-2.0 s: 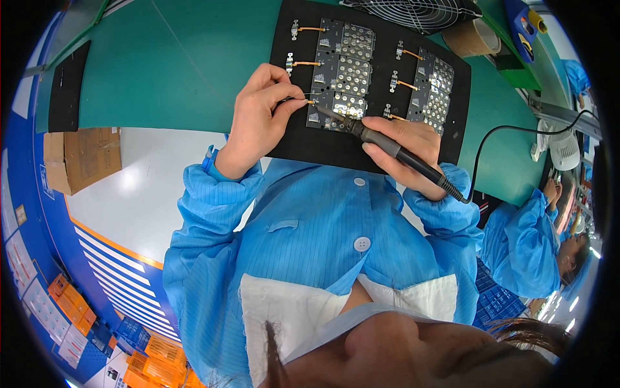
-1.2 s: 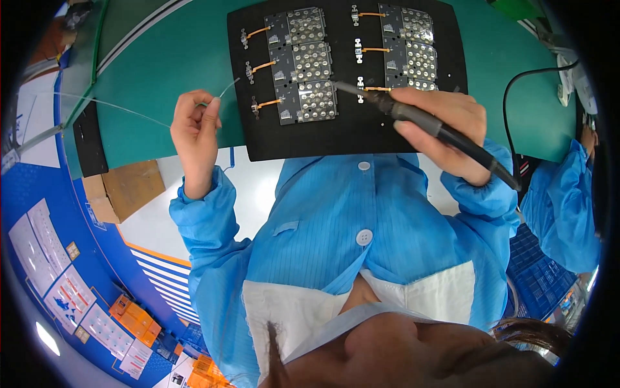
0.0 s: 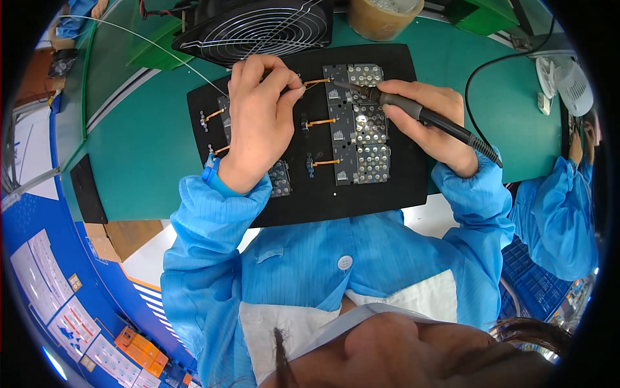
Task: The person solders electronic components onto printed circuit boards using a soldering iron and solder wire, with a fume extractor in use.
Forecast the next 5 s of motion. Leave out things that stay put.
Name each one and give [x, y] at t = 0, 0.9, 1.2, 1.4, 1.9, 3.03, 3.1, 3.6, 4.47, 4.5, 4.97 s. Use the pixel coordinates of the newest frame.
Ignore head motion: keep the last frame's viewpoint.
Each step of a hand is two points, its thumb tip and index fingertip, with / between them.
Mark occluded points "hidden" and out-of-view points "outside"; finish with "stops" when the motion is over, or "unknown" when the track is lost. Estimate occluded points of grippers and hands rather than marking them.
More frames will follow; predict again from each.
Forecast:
black soldering iron: [415, 110] [415, 110] [417, 111] [417, 109] [419, 110] [420, 112] [420, 112] [441, 111] [408, 155] [411, 157] [421, 164]
thin silver solder wire: [229, 97] [239, 92] [246, 91] [246, 93] [248, 90] [250, 92] [250, 92] [253, 89] [249, 103] [253, 117] [239, 154]
left hand: [291, 91]/[293, 87] [304, 90]/[305, 84] [308, 85]/[308, 78] [313, 84]/[311, 73] [317, 83]/[315, 76] [319, 83]/[317, 78] [320, 84]/[317, 78] [323, 84]/[320, 77] [352, 172]/[362, 166] [344, 171]/[357, 165] [308, 167]/[312, 162]
right hand: [386, 112]/[384, 88] [390, 113]/[387, 88] [390, 112]/[387, 87] [391, 112]/[387, 86] [392, 112]/[388, 86] [392, 115]/[390, 89] [394, 116]/[391, 90] [414, 110]/[414, 83] [389, 170]/[382, 138] [393, 171]/[385, 138] [394, 167]/[392, 136]

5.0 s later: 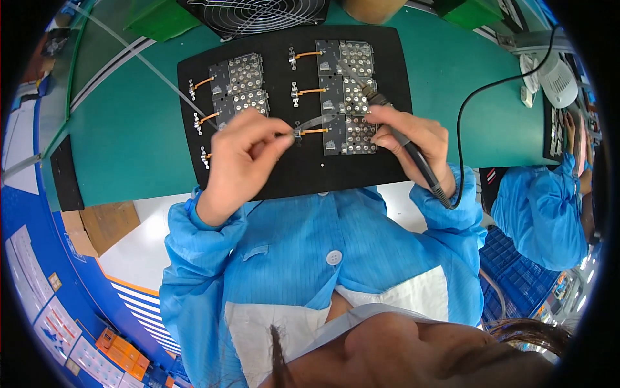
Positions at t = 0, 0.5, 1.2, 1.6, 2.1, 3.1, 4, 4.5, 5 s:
black soldering iron: [401, 137] [406, 127] [405, 126] [405, 126] [405, 126] [405, 125] [410, 125] [449, 68] [422, 156]
thin silver solder wire: [215, 126] [211, 123] [219, 110] [222, 96] [231, 86] [229, 86] [228, 85] [213, 103] [219, 139]
left hand: [285, 143]/[288, 137] [272, 120]/[276, 114] [286, 108]/[286, 103] [294, 97]/[295, 90] [309, 93]/[307, 87] [307, 94]/[306, 87] [306, 95]/[305, 88] [277, 103]/[276, 97] [286, 144]/[288, 138]
right hand: [374, 141]/[371, 109] [381, 123]/[381, 102] unknown

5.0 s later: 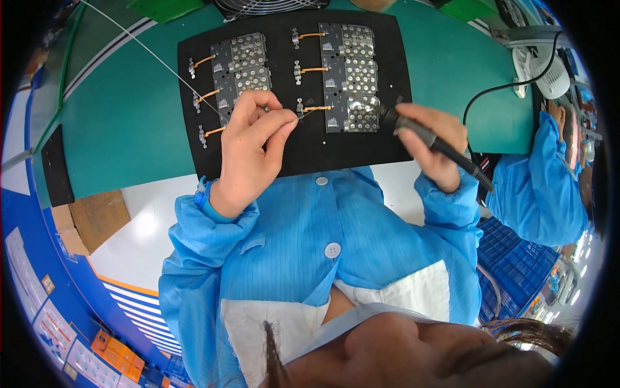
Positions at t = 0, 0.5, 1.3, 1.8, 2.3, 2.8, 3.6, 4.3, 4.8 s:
black soldering iron: [424, 135] [407, 148] [408, 146] [409, 146] [410, 146] [410, 146] [410, 144] [411, 146] [425, 142]
thin silver solder wire: [221, 116] [226, 112] [238, 99] [241, 93] [239, 93] [238, 93] [237, 94] [237, 95] [243, 95]
left hand: [289, 123]/[291, 117] [298, 122]/[299, 116] [309, 114]/[311, 107] [314, 109]/[312, 103] [315, 108]/[312, 102] [315, 108]/[313, 104] [315, 109]/[313, 104] [315, 109]/[313, 105] [316, 107]/[317, 101]
right hand: [398, 130]/[401, 106] [381, 145]/[384, 122] [382, 142]/[385, 122] [384, 144]/[385, 122] [384, 144]/[386, 122] [384, 144]/[385, 121] [383, 144]/[385, 121] [385, 145]/[388, 123] [402, 140]/[404, 118]

